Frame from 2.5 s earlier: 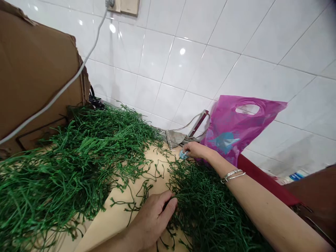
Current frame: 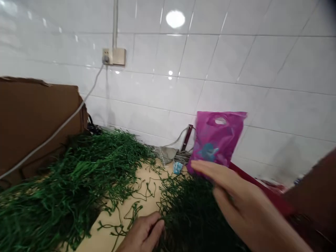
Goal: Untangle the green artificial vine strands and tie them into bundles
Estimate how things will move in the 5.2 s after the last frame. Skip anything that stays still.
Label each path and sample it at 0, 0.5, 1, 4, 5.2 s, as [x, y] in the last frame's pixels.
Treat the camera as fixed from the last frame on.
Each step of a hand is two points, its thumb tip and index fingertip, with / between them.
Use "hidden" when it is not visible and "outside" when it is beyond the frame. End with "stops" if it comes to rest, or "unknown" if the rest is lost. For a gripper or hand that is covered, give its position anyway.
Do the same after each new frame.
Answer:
bunch of green artificial vine strands: [162, 218] [163, 219] [164, 218] [156, 213] [164, 223]
left hand: [166, 219]/[162, 235] [164, 224]/[164, 232] [163, 221]/[164, 234] [156, 207]/[155, 225] [161, 223]/[157, 244]

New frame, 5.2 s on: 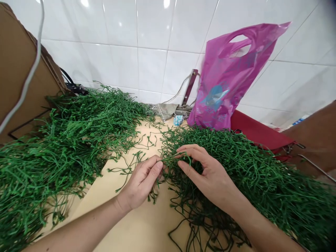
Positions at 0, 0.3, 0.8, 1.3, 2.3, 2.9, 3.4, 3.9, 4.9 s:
bunch of green artificial vine strands: [164, 162] [168, 163] [167, 164] [168, 164] [172, 164] [173, 165] [178, 171] [173, 167] [168, 167]
left hand: [161, 162]/[160, 176] [163, 164]/[158, 180] [162, 165]/[156, 179] [164, 165]/[161, 179] [166, 166]/[166, 184] [169, 166]/[169, 184] [173, 171]/[171, 188] [169, 167]/[169, 185] [164, 165]/[163, 182]
right hand: [180, 160]/[176, 157] [187, 158]/[180, 160] [182, 166]/[176, 164] [184, 161]/[178, 159] [234, 154]/[221, 151] [188, 167]/[183, 155] [192, 164]/[190, 174] [193, 171]/[182, 168] [241, 147]/[228, 148]

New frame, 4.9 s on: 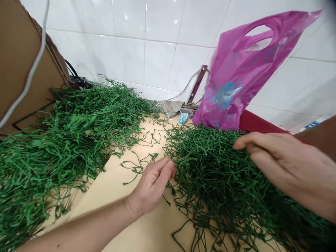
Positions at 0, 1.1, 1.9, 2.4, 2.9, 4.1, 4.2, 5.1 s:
bunch of green artificial vine strands: [174, 165] [182, 170] [179, 164] [187, 168] [173, 159] [165, 167] [166, 168] [178, 169]
left hand: [170, 163]/[169, 181] [179, 167]/[176, 176] [176, 163]/[174, 177] [185, 168]/[182, 181] [167, 154]/[167, 167] [167, 154]/[170, 164] [171, 156]/[171, 165] [183, 166]/[178, 176]
right hand: [257, 147]/[240, 148] [193, 162]/[187, 168] [195, 165]/[191, 170] [207, 162]/[211, 174] unknown

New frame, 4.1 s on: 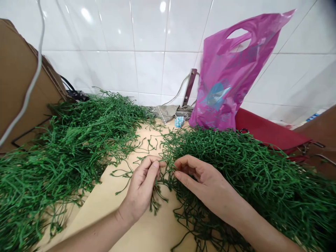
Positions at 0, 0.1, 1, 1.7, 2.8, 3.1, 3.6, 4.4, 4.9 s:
bunch of green artificial vine strands: [159, 175] [159, 176] [172, 176] [158, 183] [154, 178] [160, 178] [166, 173] [166, 182] [168, 176]
left hand: [160, 161]/[164, 171] [163, 164]/[165, 172] [176, 173]/[172, 183] [165, 164]/[164, 174] [153, 151]/[153, 157] [164, 160]/[164, 160] [165, 166]/[166, 164] [173, 167]/[174, 177] [175, 171]/[169, 172]
right hand: [175, 172]/[173, 174] [175, 173]/[172, 173] [187, 172]/[179, 177] [207, 154]/[193, 144] [178, 209]/[171, 206] [180, 177]/[176, 172] [180, 161]/[175, 161] [173, 171]/[167, 163] [165, 182]/[165, 177]

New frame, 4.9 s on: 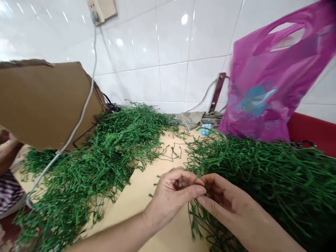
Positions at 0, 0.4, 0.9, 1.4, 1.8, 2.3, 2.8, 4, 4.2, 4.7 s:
bunch of green artificial vine strands: [196, 189] [187, 184] [192, 187] [196, 194] [188, 185] [191, 187] [196, 189] [187, 191] [193, 189] [201, 202]
left hand: [206, 185]/[197, 184] [185, 166]/[186, 175] [198, 184]/[194, 184] [203, 192]/[195, 193] [195, 185]/[184, 183] [201, 193]/[193, 185] [201, 191]/[200, 194] [194, 185]/[189, 188] [197, 181]/[191, 185] [206, 206]/[196, 208]
right hand: [194, 195]/[193, 189] [203, 181]/[203, 189] [204, 187]/[198, 176] [206, 189]/[203, 197] [235, 173]/[226, 172] [199, 185]/[193, 177] [209, 191]/[211, 202] [194, 184]/[201, 207] [202, 193]/[199, 199] [213, 209]/[210, 227]

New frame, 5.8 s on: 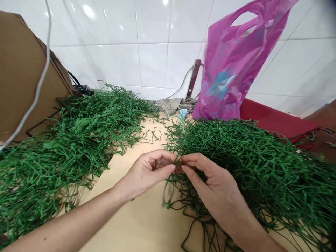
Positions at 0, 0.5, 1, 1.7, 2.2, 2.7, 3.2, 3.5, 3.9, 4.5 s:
bunch of green artificial vine strands: [174, 165] [175, 166] [179, 164] [178, 168] [151, 151] [173, 167] [178, 170] [181, 169] [156, 161] [174, 165]
left hand: [179, 169]/[177, 163] [178, 170]/[173, 161] [177, 163]/[172, 168] [178, 168]/[172, 171] [156, 137]/[152, 148] [178, 163]/[172, 165] [182, 171]/[177, 168] [179, 164]/[169, 174] [161, 146]/[156, 156] [177, 165]/[174, 161]
right hand: [183, 166]/[177, 164] [176, 167]/[176, 171] [192, 162]/[183, 166] [193, 171]/[184, 178] [282, 133]/[259, 121] [175, 170]/[175, 172] [188, 170]/[182, 175] [205, 162]/[198, 169] [230, 141]/[225, 131] [180, 168]/[180, 171]

